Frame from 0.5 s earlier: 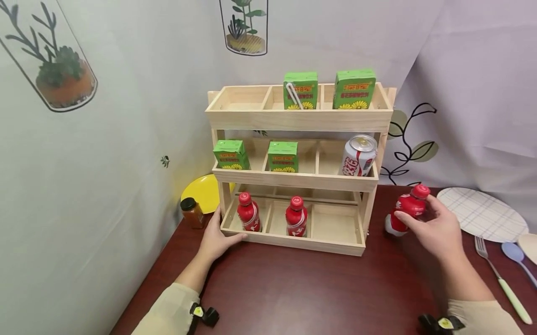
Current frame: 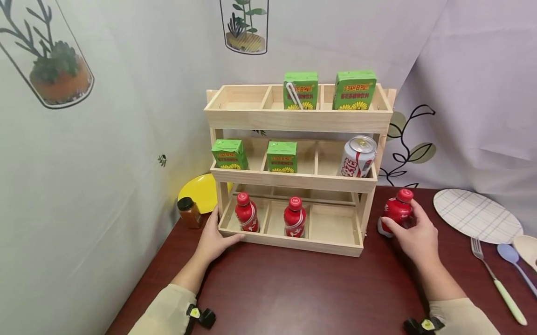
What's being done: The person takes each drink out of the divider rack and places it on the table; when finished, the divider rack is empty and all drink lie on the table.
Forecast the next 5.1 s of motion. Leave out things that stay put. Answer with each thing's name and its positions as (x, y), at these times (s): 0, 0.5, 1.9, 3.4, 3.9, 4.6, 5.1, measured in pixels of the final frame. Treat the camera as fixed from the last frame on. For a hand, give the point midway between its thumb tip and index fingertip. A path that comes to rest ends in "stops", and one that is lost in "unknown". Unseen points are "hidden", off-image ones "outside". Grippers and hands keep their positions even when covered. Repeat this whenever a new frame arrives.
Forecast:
small red bottle: (396, 212) (395, 202) (391, 181) stops
right hand: (393, 209) (394, 204) (389, 191) (399, 191) (390, 199) (371, 225) (356, 230)

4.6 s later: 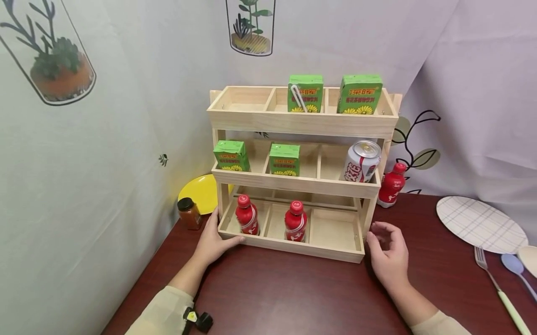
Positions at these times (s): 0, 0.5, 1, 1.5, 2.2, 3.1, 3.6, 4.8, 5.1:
small red bottle: (295, 222) (295, 222) (295, 222) (295, 222) (296, 221) (302, 222) (326, 227) (406, 233) (411, 229)
right hand: (373, 231) (358, 235) (334, 239) (316, 236) (294, 222) (299, 223) (323, 227) (410, 235) (415, 232)

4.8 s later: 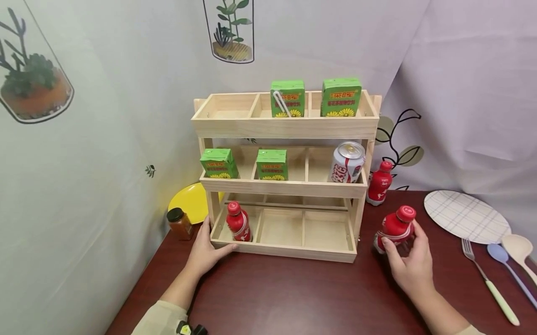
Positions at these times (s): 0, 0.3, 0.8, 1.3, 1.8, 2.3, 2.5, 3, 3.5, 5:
small red bottle: (395, 230) (400, 226) (403, 220) (407, 210) (406, 200) (405, 195) (405, 192) (403, 188) stops
right hand: (398, 233) (404, 228) (407, 224) (410, 215) (409, 207) (408, 202) (406, 202) (405, 202) (408, 201) (355, 242)

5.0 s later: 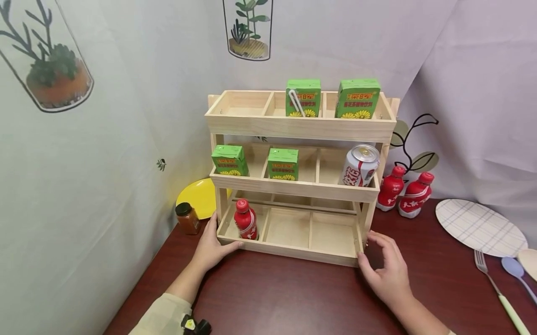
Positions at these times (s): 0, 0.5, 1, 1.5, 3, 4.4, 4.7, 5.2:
small red bottle: (246, 221) (246, 221) (246, 221) (246, 221) (247, 223) (278, 235) (292, 246) (316, 258)
right hand: (364, 247) (336, 250) (304, 246) (274, 242) (244, 225) (278, 238) (293, 249) (315, 259)

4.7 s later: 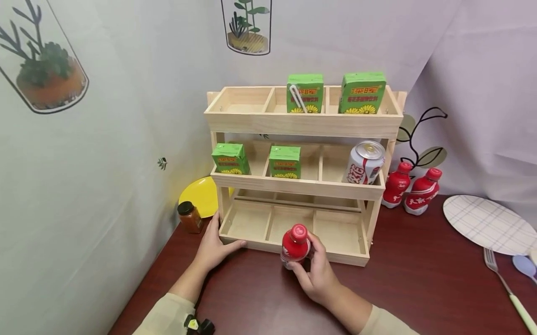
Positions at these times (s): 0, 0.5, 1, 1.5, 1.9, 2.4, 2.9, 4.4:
small red bottle: (294, 246) (320, 258) (338, 271) (360, 278) (378, 281) (387, 279) (388, 278) (400, 216)
right hand: (295, 249) (319, 260) (336, 276) (357, 285) (377, 287) (386, 285) (384, 288) (394, 228)

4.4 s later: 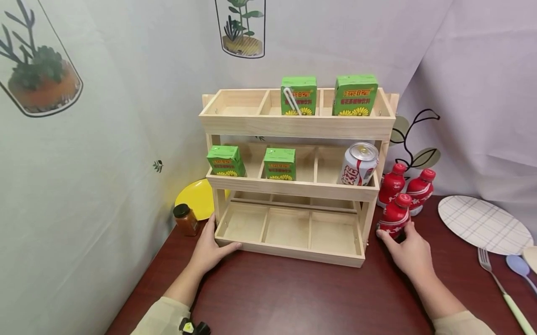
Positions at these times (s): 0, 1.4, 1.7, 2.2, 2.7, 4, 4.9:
small red bottle: (394, 217) (392, 196) (394, 196) (385, 189) stops
silver Diet Coke can: (358, 166) (358, 166) (358, 166) (358, 166) (358, 166) (361, 164) (373, 165)
right hand: (389, 229) (393, 209) (394, 209) (415, 192) (400, 171) (363, 170) (371, 168)

